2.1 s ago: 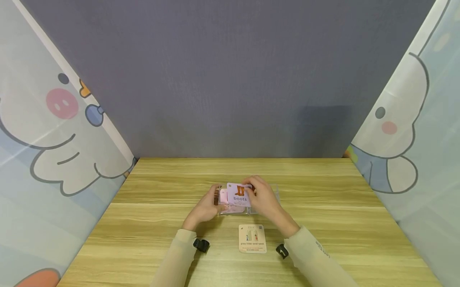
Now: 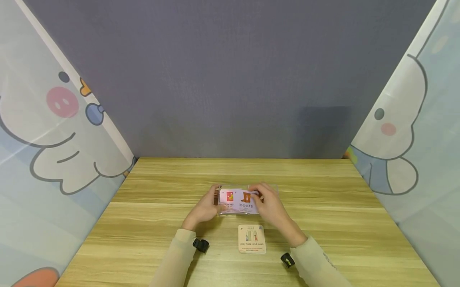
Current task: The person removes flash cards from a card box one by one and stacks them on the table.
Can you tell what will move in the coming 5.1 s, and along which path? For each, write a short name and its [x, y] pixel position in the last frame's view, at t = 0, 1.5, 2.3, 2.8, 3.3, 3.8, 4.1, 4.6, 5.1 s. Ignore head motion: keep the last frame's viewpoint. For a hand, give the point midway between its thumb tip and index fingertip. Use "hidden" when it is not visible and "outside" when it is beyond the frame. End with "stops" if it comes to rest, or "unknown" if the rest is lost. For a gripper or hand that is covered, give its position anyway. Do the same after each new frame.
purple boots flash card: [246, 201] [248, 209] [249, 214] [250, 217] [251, 221] [249, 226] [249, 227] [251, 232] [252, 234]
right hand: [250, 197] [253, 205] [253, 209] [254, 212] [255, 216] [253, 220] [253, 221] [253, 225] [255, 226]

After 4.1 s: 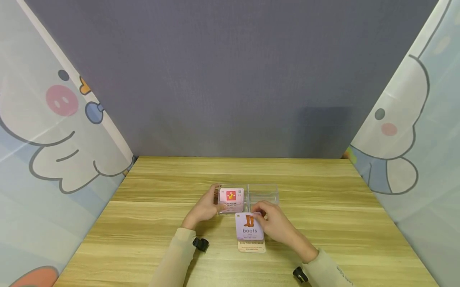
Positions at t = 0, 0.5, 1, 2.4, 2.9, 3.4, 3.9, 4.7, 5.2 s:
purple boots flash card: [249, 226] [251, 231] [252, 233] [252, 239] stops
right hand: [253, 220] [253, 224] [255, 225] [256, 232] [254, 223] [253, 214] [250, 208] [247, 201] [244, 198]

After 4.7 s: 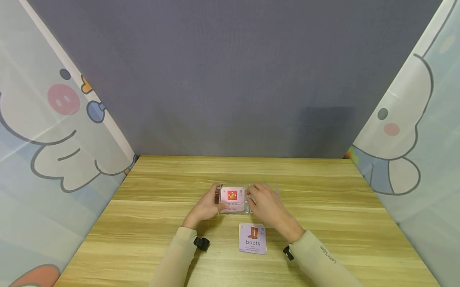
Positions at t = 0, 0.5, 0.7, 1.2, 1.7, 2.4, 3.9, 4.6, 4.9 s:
right hand: [247, 201] [245, 198] [244, 198] [243, 196] [241, 196] stops

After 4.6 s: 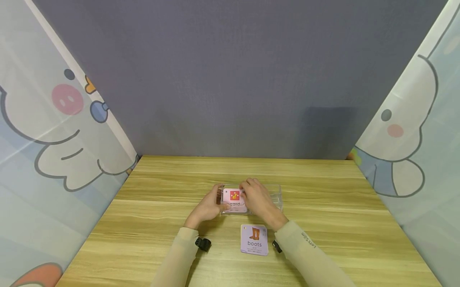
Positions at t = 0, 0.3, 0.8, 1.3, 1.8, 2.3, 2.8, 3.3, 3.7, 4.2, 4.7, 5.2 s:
pink flash card labeled card: [234, 200] [235, 200] [235, 198] [235, 196] [236, 194] [236, 194] [236, 193] [236, 191] [238, 192] stops
right hand: [241, 195] [241, 195] [241, 194] [242, 191] [242, 190] [242, 189] [242, 188] [243, 186] [245, 185] [246, 185] stops

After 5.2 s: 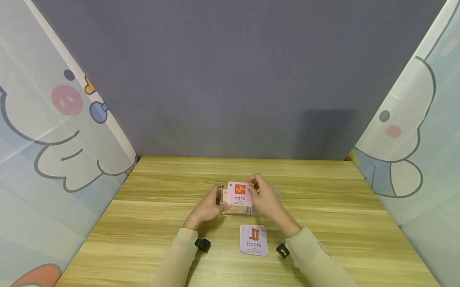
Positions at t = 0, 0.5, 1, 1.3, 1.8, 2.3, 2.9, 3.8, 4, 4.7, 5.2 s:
pink flash card labeled card: [240, 194] [240, 195] [240, 196] [241, 196] [243, 197] [244, 198] [244, 200] [248, 207] [249, 210] [249, 214] [251, 218]
right hand: [248, 188] [248, 189] [248, 191] [249, 191] [251, 191] [253, 192] [253, 195] [256, 201] [256, 204] [257, 209] [259, 213]

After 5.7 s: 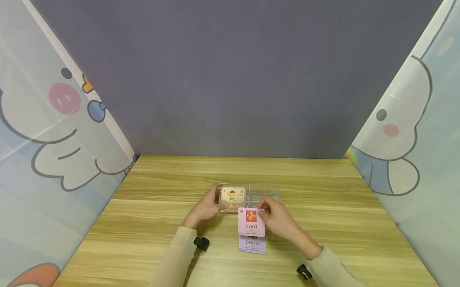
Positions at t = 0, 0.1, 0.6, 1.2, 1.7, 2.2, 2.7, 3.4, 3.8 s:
pink flash card labeled card: [252, 222] [252, 223] [253, 228] [253, 233] [253, 236] stops
right hand: [259, 216] [260, 217] [261, 222] [259, 226] [259, 229] [259, 232] [259, 232] [253, 219] [248, 213]

